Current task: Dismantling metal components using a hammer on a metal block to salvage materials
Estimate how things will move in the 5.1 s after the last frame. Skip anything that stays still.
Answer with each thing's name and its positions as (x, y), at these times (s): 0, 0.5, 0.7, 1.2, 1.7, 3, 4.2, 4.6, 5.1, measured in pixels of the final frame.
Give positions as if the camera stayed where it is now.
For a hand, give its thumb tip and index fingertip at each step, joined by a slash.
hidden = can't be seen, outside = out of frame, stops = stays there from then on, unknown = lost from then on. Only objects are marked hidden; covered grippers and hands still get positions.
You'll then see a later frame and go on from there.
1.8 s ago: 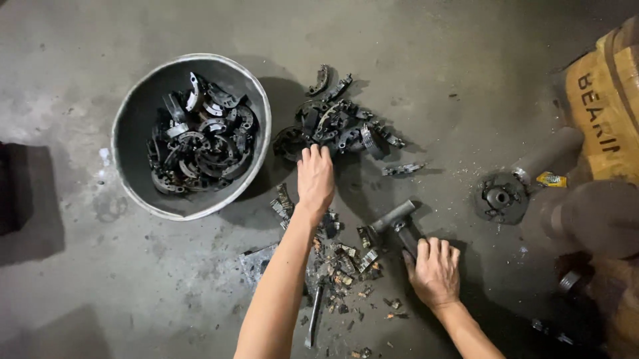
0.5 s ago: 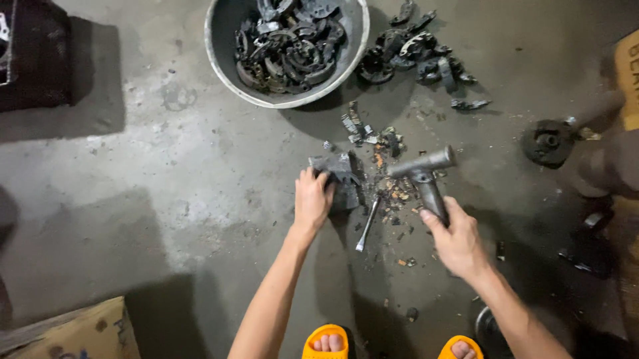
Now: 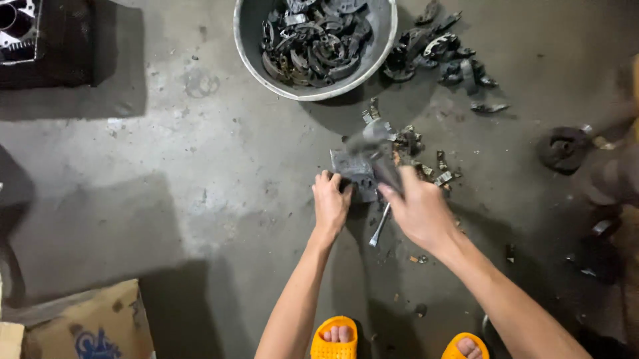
metal hammer: (382, 163) (405, 160) (422, 172) (531, 199) (524, 180) (536, 183) (411, 194) (417, 185) (380, 174)
curved metal brake shoe: (357, 182) (359, 185) (360, 187) (332, 167) (303, 82) stops
left hand: (354, 188)/(344, 188) (358, 193)/(347, 192) (359, 195)/(348, 194) (334, 170)/(326, 171) (400, 130)/(402, 118) (364, 192)/(359, 188) (366, 196)/(356, 194) stops
right hand: (384, 193)/(396, 182) (401, 189)/(409, 184) (418, 200)/(427, 190) (524, 216)/(539, 225) (535, 200)/(547, 207) (537, 202)/(551, 210) (389, 205)/(402, 222) (393, 197)/(404, 211) (382, 195)/(393, 188)

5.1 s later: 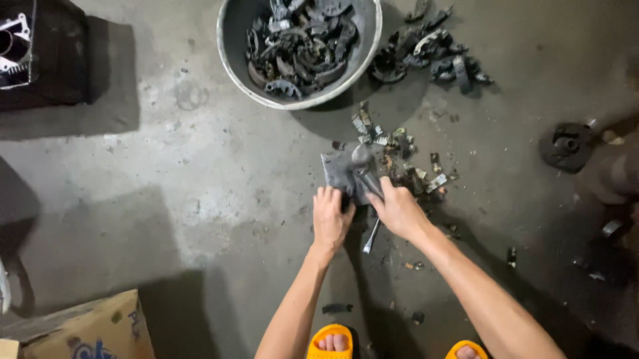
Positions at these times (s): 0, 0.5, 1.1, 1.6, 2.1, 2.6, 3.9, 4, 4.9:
metal hammer: (367, 177) (370, 174) (393, 196) (402, 203) (404, 205) (365, 182) (520, 205) (519, 201) (506, 209)
curved metal brake shoe: (344, 186) (344, 189) (346, 187) (331, 200) (345, 188) (346, 192) (259, 76) (292, 92) hidden
left hand: (355, 203)/(345, 202) (354, 204)/(342, 205) (355, 202)/(346, 202) (340, 202)/(342, 198) (333, 195)/(334, 201) (342, 199)/(333, 196) (275, 71)/(266, 77) (304, 95)/(301, 94) (375, 133)/(358, 128)
right hand: (370, 199)/(381, 191) (371, 198)/(382, 194) (379, 215)/(388, 200) (397, 227)/(408, 230) (397, 230)/(408, 237) (370, 209)/(383, 196) (510, 223)/(521, 232) (509, 220)/(517, 231) (497, 226)/(508, 236)

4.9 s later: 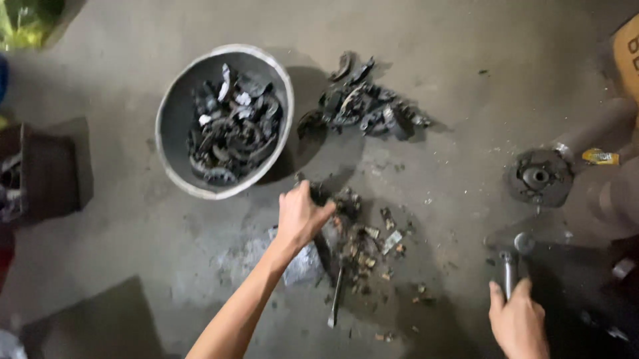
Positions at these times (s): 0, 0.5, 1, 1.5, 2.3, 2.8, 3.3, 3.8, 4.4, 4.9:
metal hammer: (509, 264) (392, 287) (353, 309) (314, 294) (335, 265) (361, 268) (329, 274) (308, 260) (325, 275) (472, 242)
curved metal brake shoe: (321, 195) (243, 304) (241, 301) (243, 298) (244, 301) (245, 303) (252, 299) (243, 304) (256, 302) (276, 302)
left hand: (330, 205)/(312, 200) (302, 276)/(289, 259) (313, 278)/(303, 266) (312, 275)/(305, 265) (312, 277)/(305, 266) (297, 267)/(304, 266) (306, 265)/(299, 255) (303, 265)/(291, 266) (306, 266)/(293, 266) (322, 259)/(301, 246)
right hand: (498, 288)/(515, 298) (389, 321)/(393, 303) (329, 315)/(329, 309) (292, 298)/(308, 305) (309, 273)/(319, 282) (355, 297)/(367, 303) (327, 308)/(336, 306) (308, 298)/(325, 298) (314, 295)/(332, 297) (467, 277)/(487, 271)

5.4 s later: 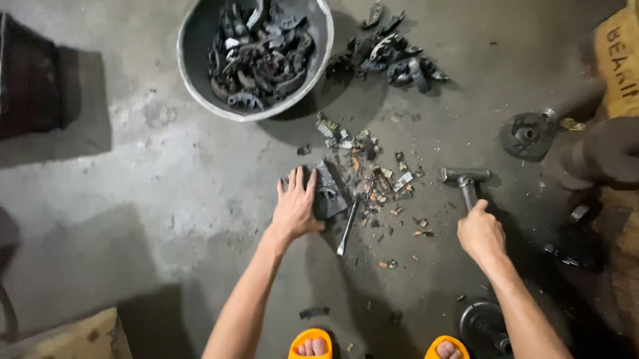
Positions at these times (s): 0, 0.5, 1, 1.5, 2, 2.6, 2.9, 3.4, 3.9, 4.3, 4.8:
metal hammer: (467, 189) (443, 225) (375, 220) (342, 191) (340, 184) (370, 177) (358, 169) (341, 175) (347, 181) (363, 181) (360, 188)
curved metal brake shoe: (326, 195) (311, 203) (314, 203) (310, 200) (312, 197) (314, 194) (315, 196) (316, 196) (316, 195) (320, 198) (310, 195)
left hand: (319, 229)/(313, 172) (312, 210)/(308, 206) (330, 217)/(319, 210) (325, 218)/(319, 205) (328, 216)/(323, 205) (329, 217)/(322, 206) (325, 218)/(318, 206) (326, 216)/(318, 207) (326, 216)/(318, 207) (326, 218)/(318, 210) (316, 209)/(304, 206)
right hand: (466, 222)/(485, 208) (429, 238)/(435, 242) (362, 234)/(372, 237) (335, 211)/(350, 211) (330, 201)/(347, 198) (349, 181)/(355, 198) (343, 178)/(356, 176) (333, 185)/(345, 193) (326, 184)/(337, 200) (353, 192)/(364, 199) (357, 202)/(365, 203)

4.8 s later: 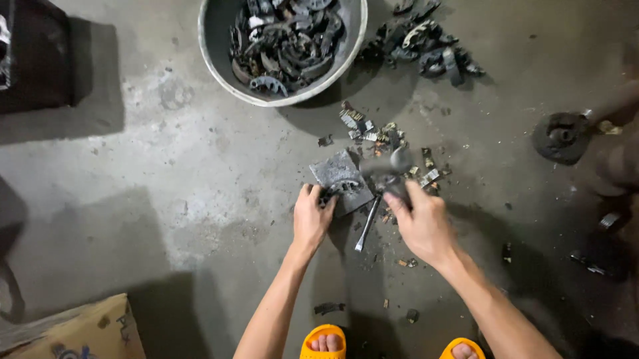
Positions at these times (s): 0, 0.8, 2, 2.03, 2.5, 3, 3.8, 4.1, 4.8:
metal hammer: (391, 182) (375, 165) (494, 185) (494, 184) (493, 182) (497, 196) (499, 150) (493, 143) (508, 160)
curved metal brake shoe: (339, 188) (338, 183) (310, 123) (305, 112) hidden hidden hidden hidden hidden
dark brake lining strip: (329, 308) (329, 308) (329, 308) (329, 308) (329, 308) (331, 284) hidden hidden hidden
curved metal brake shoe: hidden hidden hidden hidden hidden hidden (358, 64) (357, 59) (332, 157)
left hand: (338, 200)/(325, 196) (334, 191)/(323, 194) (313, 129)/(306, 138) (313, 121)/(300, 121) (306, 248)/(307, 227) (328, 302)/(326, 288) (355, 157)/(366, 146) (342, 69)/(337, 49) (314, 182)/(322, 165)
right hand: (388, 197)/(395, 198) (367, 186)/(378, 185) (488, 201)/(494, 215) (488, 199)/(493, 213) (491, 198)/(500, 212) (495, 210)/(502, 216) (507, 162)/(516, 166) (501, 153)/(511, 161) (508, 173)/(526, 176)

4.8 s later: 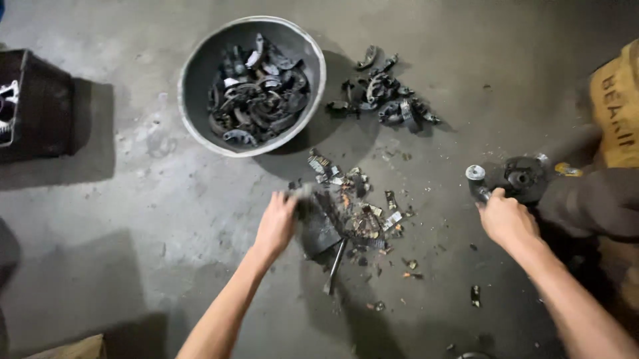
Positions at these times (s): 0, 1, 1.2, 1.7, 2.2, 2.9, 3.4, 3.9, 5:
metal hammer: (481, 191) (330, 208) (350, 224) (513, 240) (490, 217) (476, 213) (483, 228) (363, 237) (431, 198)
curved metal brake shoe: (302, 195) (309, 229) (310, 231) (272, 212) hidden hidden hidden hidden hidden
curved metal brake shoe: hidden hidden hidden hidden hidden (373, 113) (305, 231) (314, 226) (323, 222)
left hand: (290, 217)/(296, 201) (318, 233)/(306, 233) (319, 231)/(307, 229) (277, 215)/(271, 219) (350, 181)/(348, 153) (365, 122)/(363, 122) (304, 237)/(299, 231) (313, 231)/(301, 229) (322, 229)/(313, 224)
right hand: (481, 204)/(501, 207) (323, 229)/(341, 229) (326, 227)/(328, 242) (501, 252)/(518, 264) (489, 235)/(503, 235) (484, 226)/(498, 232) (479, 246)/(495, 251) (342, 253)/(356, 271) (421, 218)/(441, 216)

